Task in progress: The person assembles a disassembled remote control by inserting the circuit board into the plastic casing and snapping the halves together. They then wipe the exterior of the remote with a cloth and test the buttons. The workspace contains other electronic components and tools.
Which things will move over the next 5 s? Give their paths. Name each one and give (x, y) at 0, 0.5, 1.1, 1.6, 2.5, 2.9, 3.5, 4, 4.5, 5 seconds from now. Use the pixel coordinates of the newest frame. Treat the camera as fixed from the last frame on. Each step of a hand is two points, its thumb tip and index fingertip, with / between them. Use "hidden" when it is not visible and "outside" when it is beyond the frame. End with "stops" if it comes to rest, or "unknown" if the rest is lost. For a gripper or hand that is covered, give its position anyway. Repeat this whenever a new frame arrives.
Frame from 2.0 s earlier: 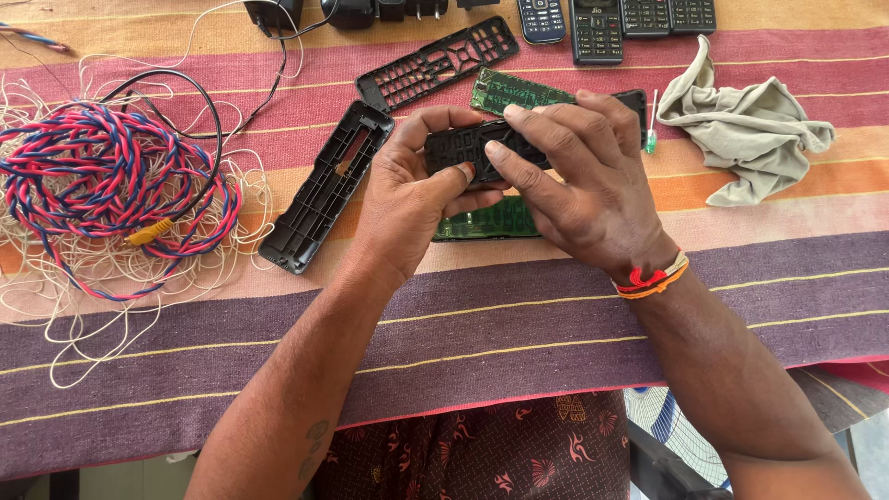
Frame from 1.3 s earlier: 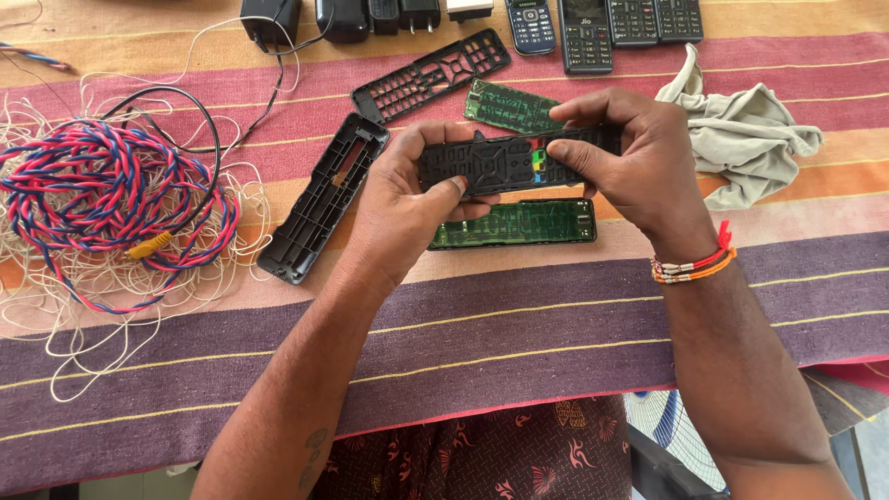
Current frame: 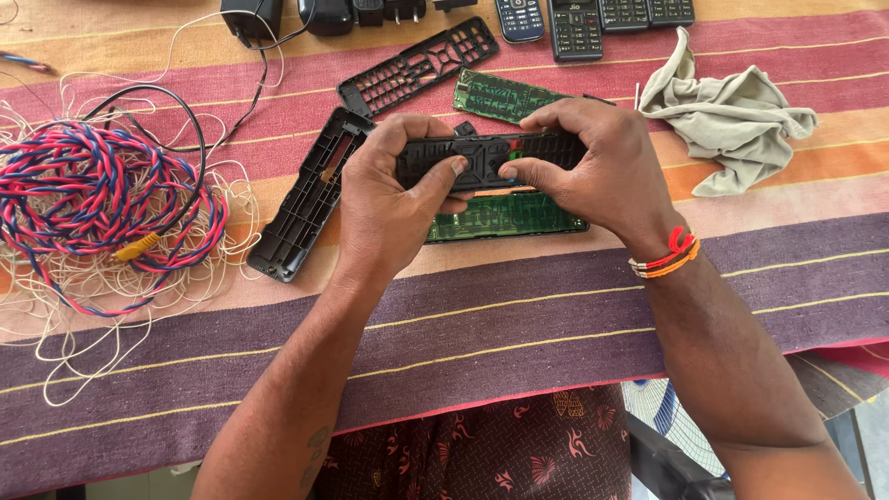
left hand: (458, 159)/(447, 134) (440, 143)/(432, 127) (442, 146)/(438, 129) (427, 133)/(434, 132) (447, 159)/(471, 144) (443, 159)/(469, 140) (444, 161)/(469, 147) (439, 157)/(460, 136) stops
right hand: (504, 173)/(528, 124) (543, 220)/(534, 133) (538, 189)/(518, 169) (535, 179)/(517, 157) (549, 153)/(526, 141) (563, 143)/(525, 144) (569, 141)/(528, 140) (582, 148)/(548, 133) (597, 140)/(563, 133) (596, 138)/(562, 136)

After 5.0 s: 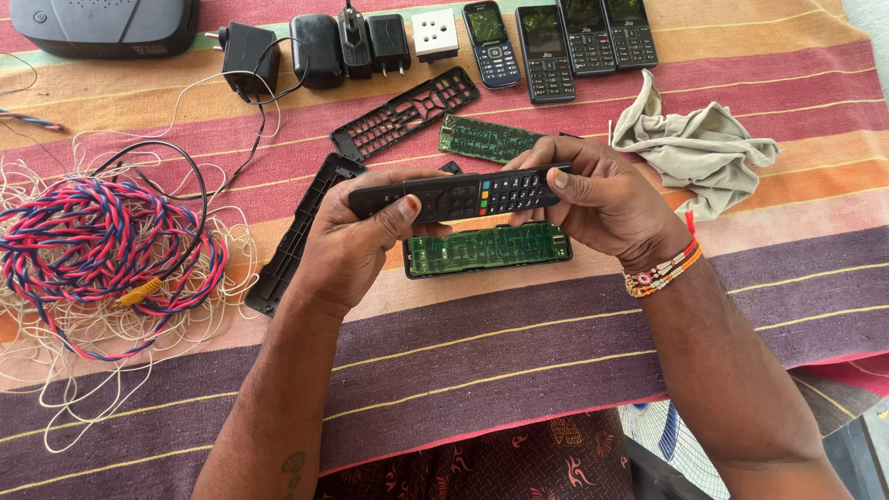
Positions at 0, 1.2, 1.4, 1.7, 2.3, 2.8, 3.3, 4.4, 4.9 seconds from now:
black remote control (front shell with keypad): (458, 196) (451, 184) (449, 184) (446, 183) (448, 188) (462, 198) (475, 204) (498, 227) (489, 235)
left hand: (413, 199)/(434, 179) (403, 188)/(424, 168) (398, 190)/(420, 167) (398, 194)/(420, 167) (408, 200)/(424, 173) (431, 217)/(446, 186) (434, 207)/(454, 187) (423, 240)/(427, 219) (415, 239)/(420, 221)
right hand: (558, 172)/(529, 172) (538, 178)/(518, 119) (546, 183)/(528, 126) (546, 180)/(551, 138) (540, 189)/(538, 164) (532, 202)/(521, 171) (534, 192)/(518, 186) (558, 215)/(539, 196) (546, 249)/(535, 205)

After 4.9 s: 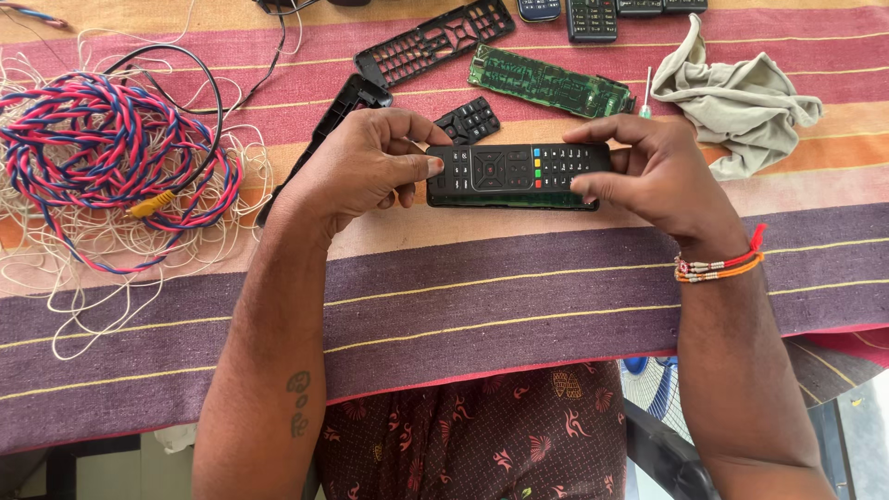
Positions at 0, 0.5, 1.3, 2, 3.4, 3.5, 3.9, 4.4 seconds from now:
remote back shell with green circuit board: (513, 196) (513, 196) hidden hidden hidden hidden (519, 149) (528, 150)
left hand: (440, 166)/(445, 148) (444, 170)/(444, 158) (433, 189)/(428, 143) (436, 213)/(444, 147) (448, 212)/(444, 138) (447, 207)/(442, 147) (480, 180)/(482, 136) (503, 172)/(508, 132)
right hand: (576, 189)/(570, 141) (578, 219)/(562, 151) (572, 222)/(560, 154) (562, 232)/(557, 159) (574, 188)/(562, 140) (573, 195)/(561, 150) (588, 173)/(571, 139) (568, 182)/(570, 145)

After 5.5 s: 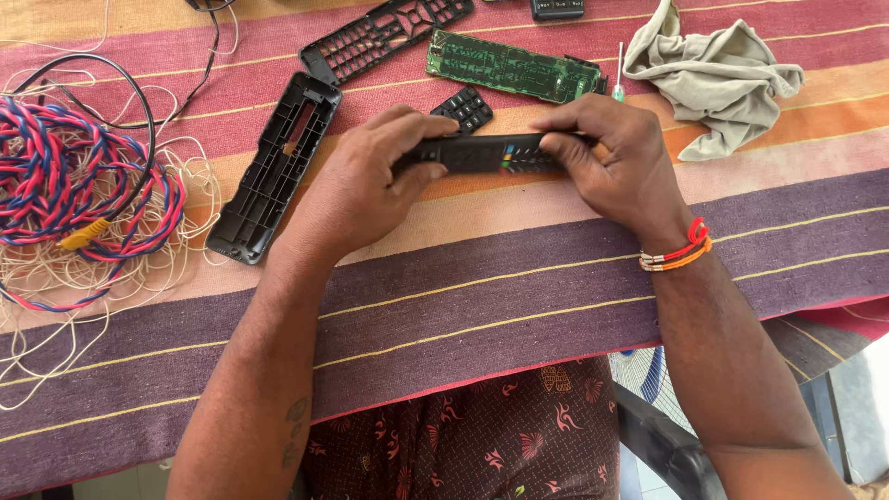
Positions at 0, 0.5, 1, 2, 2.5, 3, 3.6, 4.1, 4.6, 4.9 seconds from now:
black remote control (front shell with keypad): (486, 154) (484, 170) (490, 171) (487, 191) (485, 191) (483, 164) (420, 116) (385, 111) (426, 130) (430, 136)
remote back shell with green circuit board: hidden (484, 181) (490, 163) hidden hidden hidden hidden hidden hidden hidden
pale grey-green cloth: (714, 74) (714, 74) (714, 74) (714, 74) (714, 74) (714, 74) (714, 74) (689, 73) (415, 77) (423, 71)
left hand: (447, 170)/(454, 125) (414, 139)/(420, 138) (467, 196)/(471, 145) (458, 217)/(463, 153) (452, 222)/(460, 160) (399, 176)/(395, 136) (392, 96)/(417, 82) (340, 62)/(400, 77) (390, 80)/(438, 90) (402, 99)/(440, 104)
right hand: (541, 144)/(542, 124) (531, 189)/(518, 152) (512, 183)/(504, 145) (526, 208)/(516, 161) (527, 209)/(508, 160) (518, 201)/(518, 143) (412, 152)/(400, 97) (675, 61)/(710, 46) (480, 130)/(470, 94) (459, 120)/(445, 94)

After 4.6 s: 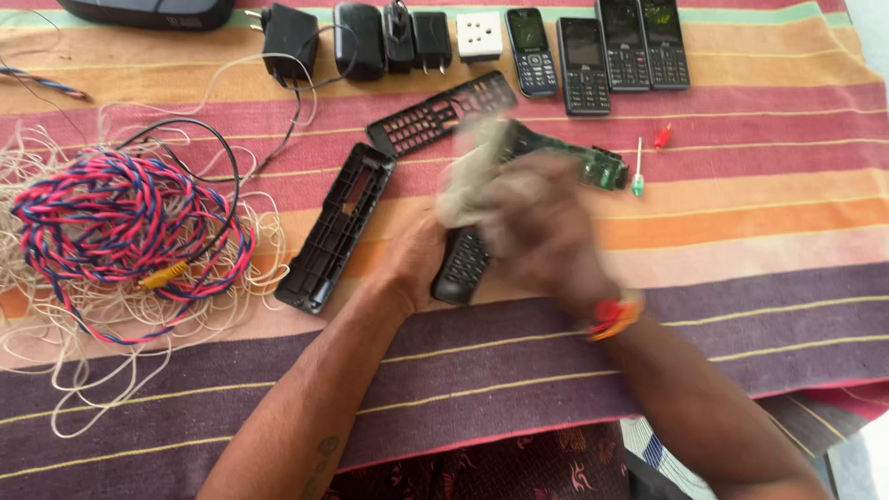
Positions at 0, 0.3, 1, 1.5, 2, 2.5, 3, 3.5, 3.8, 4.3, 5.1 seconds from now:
black remote control (front shell with keypad): (479, 215) (479, 219) (466, 217) (474, 217) (461, 221) (407, 195) (433, 212) (469, 213) (450, 203) (459, 211) (459, 211)
pale grey-green cloth: (482, 178) (492, 176) (488, 206) (547, 187) (552, 208) (531, 246) (511, 292) (524, 224) (483, 250) (533, 235) (524, 251)
left hand: (453, 174)/(493, 184) (458, 187)/(488, 191) (450, 186)/(476, 187) (476, 200)/(487, 175) (497, 242)/(484, 169) (438, 211)/(435, 136) (451, 241)/(463, 153) (430, 175)/(488, 166) (399, 168)/(460, 140) (416, 171)/(475, 161) (431, 170)/(454, 157)
right hand: (526, 218)/(521, 189) (509, 209)/(500, 188) (486, 269)/(477, 229) (553, 205)/(535, 177) (608, 163)/(558, 162) (561, 220)/(545, 163) (524, 271)/(522, 252) (531, 195)/(543, 171) (478, 262)/(459, 222) (529, 229)/(520, 192) (501, 253)/(503, 217)

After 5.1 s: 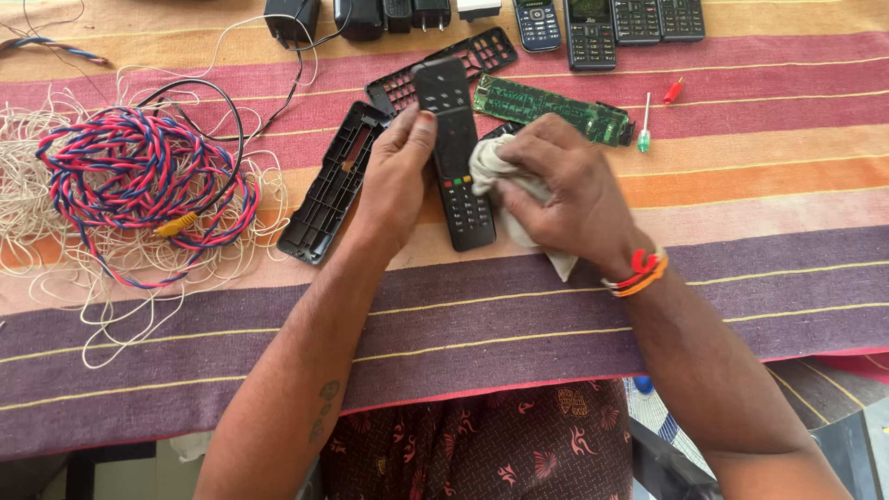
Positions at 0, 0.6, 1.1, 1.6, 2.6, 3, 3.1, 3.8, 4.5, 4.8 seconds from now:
black remote control (front shell with keypad): (454, 154) (464, 189) (464, 189) (464, 189) (446, 198) (430, 230) (417, 230) (438, 255) (431, 259) (437, 249)
pale grey-green cloth: (507, 181) (495, 194) (488, 189) (488, 193) (542, 142) (535, 141) (521, 183) (511, 174) (483, 221) (491, 206)
left hand: (427, 114)/(452, 103) (315, 420)/(277, 444) outside outside (465, 233)/(406, 162) (425, 281)/(396, 215) (417, 276)/(387, 211) (434, 298)/(411, 234) (437, 296)/(410, 242) (439, 291)/(409, 238)
right hand: (495, 197)/(496, 159) (464, 235)/(466, 186) (471, 225)/(470, 187) (469, 226)/(466, 185) (543, 128)/(554, 114) (535, 165)/(533, 141) (535, 199)/(519, 177) (509, 181)/(504, 153) (449, 256)/(439, 236) (480, 229)/(479, 209)

